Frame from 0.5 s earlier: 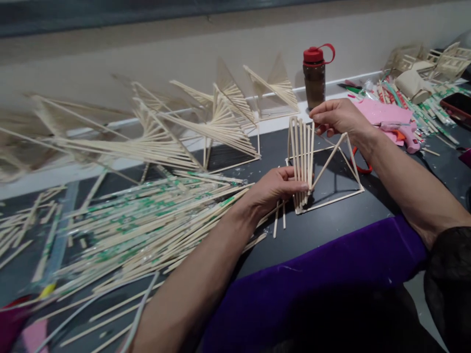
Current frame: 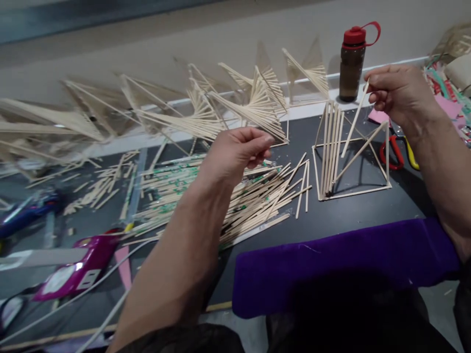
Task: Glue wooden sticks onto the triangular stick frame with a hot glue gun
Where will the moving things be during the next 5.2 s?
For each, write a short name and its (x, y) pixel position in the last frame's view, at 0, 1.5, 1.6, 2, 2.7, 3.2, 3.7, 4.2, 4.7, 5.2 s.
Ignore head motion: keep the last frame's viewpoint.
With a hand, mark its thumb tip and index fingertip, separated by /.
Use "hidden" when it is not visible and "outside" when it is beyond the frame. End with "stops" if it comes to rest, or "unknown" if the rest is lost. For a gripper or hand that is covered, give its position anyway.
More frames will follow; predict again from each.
wooden stick: (355, 120) (348, 113) (361, 103) (322, 147) (235, 245) (233, 231) hidden hidden hidden hidden
wooden stick: hidden hidden hidden hidden hidden hidden hidden hidden (217, 197) (320, 188)
left hand: (275, 142)/(269, 145) (301, 183)/(296, 186) (303, 197)/(300, 200) (335, 247)/(342, 248) (190, 269)/(203, 259) (170, 271)/(185, 252) (223, 217)/(233, 209) (234, 199)/(242, 198) (199, 178)/(208, 175) (331, 180)/(326, 179)
right hand: (368, 85)/(365, 78) (379, 68)/(382, 62) (392, 56)/(393, 49) unknown

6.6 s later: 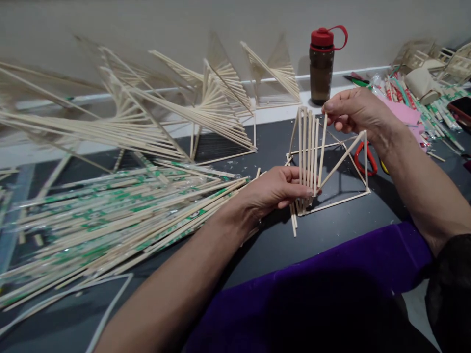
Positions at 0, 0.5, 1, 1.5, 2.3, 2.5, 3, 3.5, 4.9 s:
right hand: (321, 105)/(327, 110) (321, 112)/(323, 115) (318, 114)/(323, 119) (318, 119)/(321, 122) (316, 123)/(319, 124) (315, 122)/(319, 123) (318, 124)/(324, 126) (316, 124)/(324, 127) (315, 120)/(323, 125)

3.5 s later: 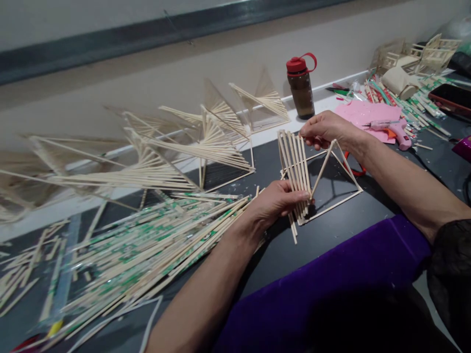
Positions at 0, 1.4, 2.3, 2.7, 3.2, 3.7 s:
wooden stick: (305, 167) (308, 167) (306, 166) (312, 113) (278, 216) (306, 266)
left hand: (313, 196)/(311, 200) (314, 195)/(313, 200) (314, 194)/(312, 200) (280, 177)/(278, 172) (287, 180)/(290, 192) (331, 252)/(313, 246)
right hand: (299, 138)/(306, 139) (298, 135)/(305, 138) (297, 136)/(306, 138) (321, 56)/(334, 81) (267, 179)/(282, 184) (382, 94)/(377, 109)

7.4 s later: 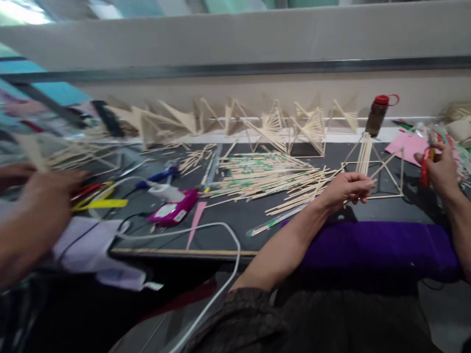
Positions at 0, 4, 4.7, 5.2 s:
wooden stick: (355, 194) hidden hidden (369, 196)
scissors with red and yellow handles: hidden (394, 199) (409, 179) (428, 157)
left hand: (379, 184)/(372, 189) (385, 193)/(379, 199) (386, 198)/(376, 200) (384, 195)/(375, 197)

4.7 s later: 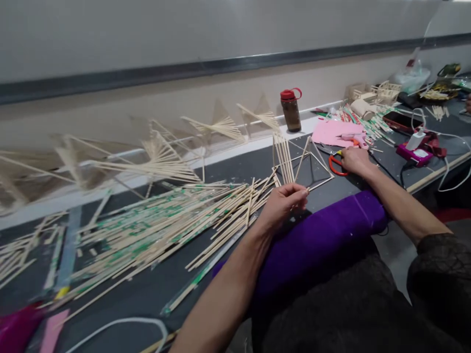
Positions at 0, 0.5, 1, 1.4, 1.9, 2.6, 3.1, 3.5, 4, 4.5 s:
wooden stick: hidden (296, 196) (274, 184) (248, 176) (252, 181) (262, 185) (264, 183) (264, 182) (263, 184) (265, 186)
scissors with red and yellow handles: (337, 160) (342, 137) (324, 150) (303, 166) (297, 184) (299, 185) (299, 183) (299, 184) (300, 183) (304, 184)
left hand: (310, 191)/(305, 196) (306, 190)/(303, 194) (281, 177)/(281, 180) (255, 170)/(253, 172) (262, 173)/(258, 175) (271, 175)/(269, 179) (273, 174)/(269, 179) (272, 173)/(269, 181) (270, 176)/(275, 180) (271, 177)/(276, 189)
right hand: (344, 159)/(344, 157) (353, 141)/(352, 130) unknown

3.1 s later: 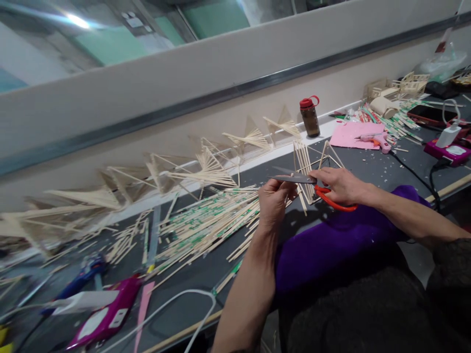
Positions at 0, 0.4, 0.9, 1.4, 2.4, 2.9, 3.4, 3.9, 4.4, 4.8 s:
left hand: (294, 178)/(291, 182) (293, 177)/(291, 184) (292, 180)/(296, 183) (293, 181)/(298, 192) (288, 177)/(292, 184) (290, 180)/(293, 194) (293, 180)/(297, 194) (295, 178)/(296, 185) (296, 180)/(299, 186) (296, 182)/(299, 187)
right hand: (319, 192)/(308, 181) (318, 192)/(306, 180) (317, 195)/(305, 182) (321, 193)/(308, 181) (315, 196)/(310, 178) (314, 202)/(309, 178) (322, 191)/(313, 180) (325, 188)/(313, 178) stops

